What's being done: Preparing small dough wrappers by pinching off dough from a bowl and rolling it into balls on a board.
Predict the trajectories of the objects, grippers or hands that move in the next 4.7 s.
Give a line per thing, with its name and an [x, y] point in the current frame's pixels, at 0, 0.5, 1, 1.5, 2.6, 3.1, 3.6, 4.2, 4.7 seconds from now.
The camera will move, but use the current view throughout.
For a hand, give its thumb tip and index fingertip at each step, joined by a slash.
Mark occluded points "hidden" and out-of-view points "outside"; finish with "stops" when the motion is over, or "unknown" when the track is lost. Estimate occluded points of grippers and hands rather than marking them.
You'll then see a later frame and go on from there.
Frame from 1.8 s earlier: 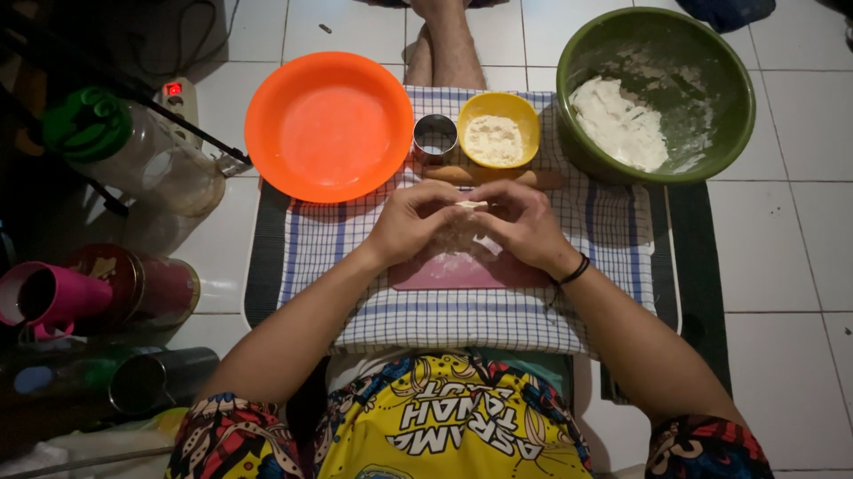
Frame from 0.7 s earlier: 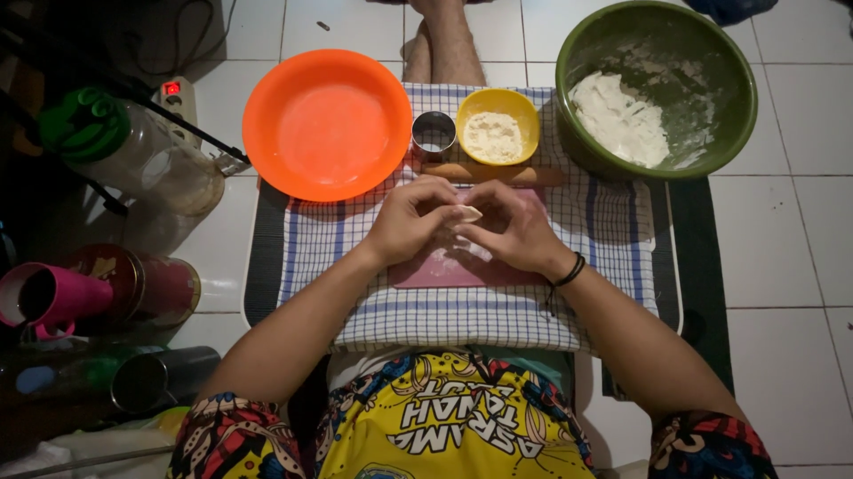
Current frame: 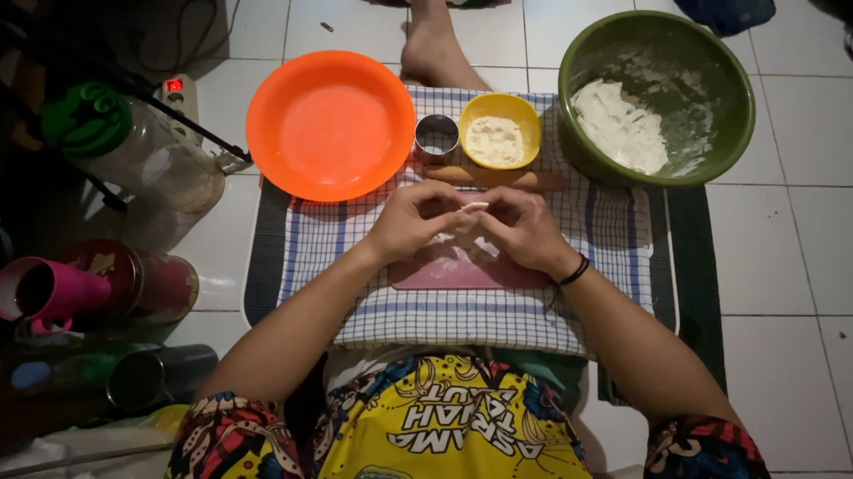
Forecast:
small white dough piece: [473, 208] [468, 204] [466, 206] [461, 204] [457, 205] [456, 202] [455, 210] [465, 211] [468, 210]
left hand: [470, 224]/[469, 203] [470, 220]/[468, 197] [470, 223]/[471, 201] [467, 217]/[468, 206] [467, 221]/[469, 205] [468, 218]/[470, 202] [470, 220]/[467, 207] [465, 209]/[468, 204] [461, 204]/[462, 206]
right hand: [473, 218]/[471, 208] [472, 217]/[474, 198] [472, 212]/[466, 203] [459, 232]/[464, 190] [463, 225]/[459, 182] [466, 226]/[458, 181] [462, 226]/[459, 206] [470, 218]/[469, 222] [467, 223]/[468, 213]

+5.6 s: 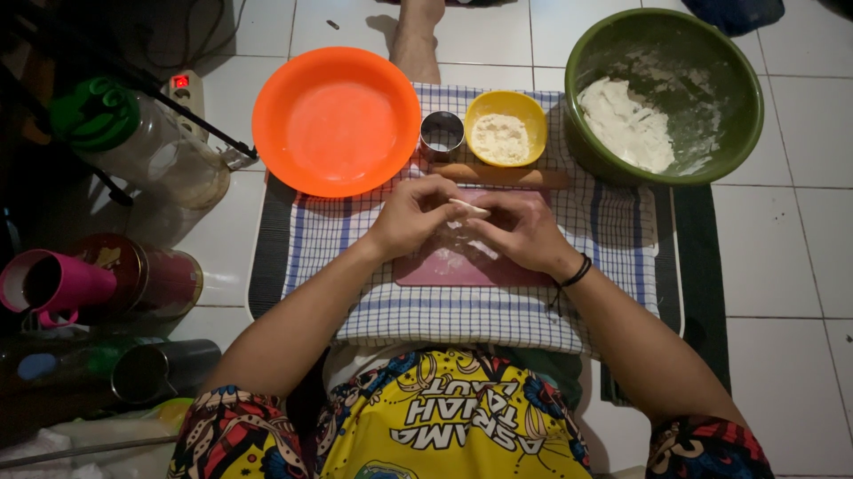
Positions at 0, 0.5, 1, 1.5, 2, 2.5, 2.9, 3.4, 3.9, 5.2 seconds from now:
small white dough piece: [468, 208] [476, 198] [477, 199] [480, 198] [484, 198] [482, 201] [479, 202] [471, 203] [473, 203] [471, 193]
right hand: [465, 224]/[467, 210] [475, 208]/[475, 197] [480, 207]/[479, 196] [479, 207]/[477, 197] [481, 205]/[478, 196] [475, 210]/[475, 199] [471, 213]/[473, 197] [472, 217]/[475, 193] [477, 212]/[478, 189] [476, 215]/[474, 185]

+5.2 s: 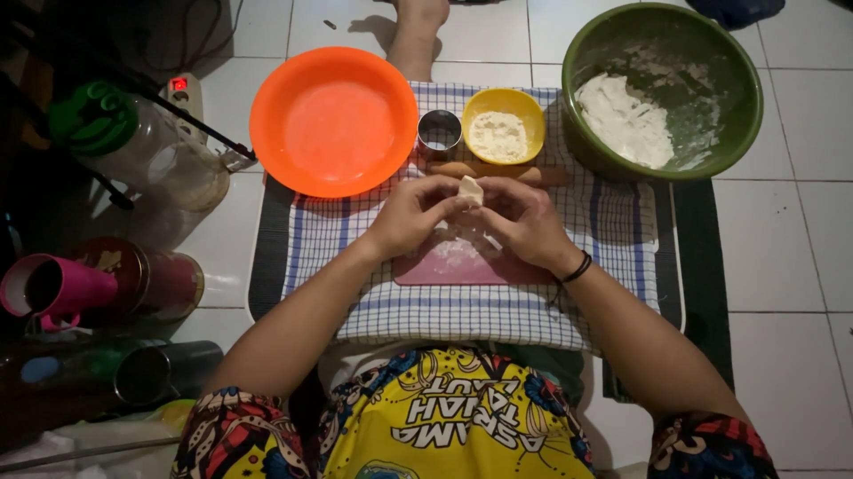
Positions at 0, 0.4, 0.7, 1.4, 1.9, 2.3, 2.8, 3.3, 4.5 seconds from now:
small white dough piece: [471, 192] [470, 195] [470, 196] [471, 206] [475, 204] [471, 209] [467, 213] [475, 202] [476, 211]
right hand: [475, 214]/[473, 184] [475, 209]/[473, 189] [473, 208]/[473, 192] [464, 222]/[468, 198] [471, 216]/[471, 206] [472, 219]/[473, 214] [463, 224]/[465, 207] [472, 214]/[472, 202] [463, 226]/[460, 200]

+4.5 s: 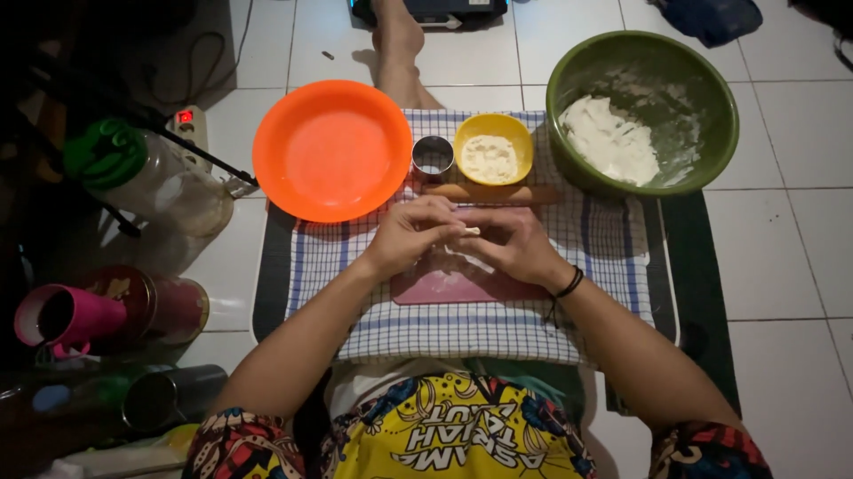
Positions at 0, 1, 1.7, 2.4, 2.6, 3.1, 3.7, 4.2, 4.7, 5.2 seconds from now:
small white dough piece: [469, 232] [466, 233] [464, 219] [466, 228] [465, 224] [462, 218] stops
left hand: [462, 234]/[462, 226] [469, 241]/[467, 219] [469, 230]/[461, 225] [466, 223]/[470, 209] [465, 230]/[468, 211] [465, 233]/[466, 207] [458, 227]/[456, 212] [463, 231]/[460, 223] stops
right hand: [457, 246]/[453, 222] [463, 242]/[464, 234] [464, 238]/[459, 217] [463, 234]/[463, 195] [470, 230]/[469, 193] [471, 225]/[467, 191] [467, 231]/[461, 204] [461, 242]/[457, 214] [467, 228]/[460, 211] [469, 221]/[462, 203]

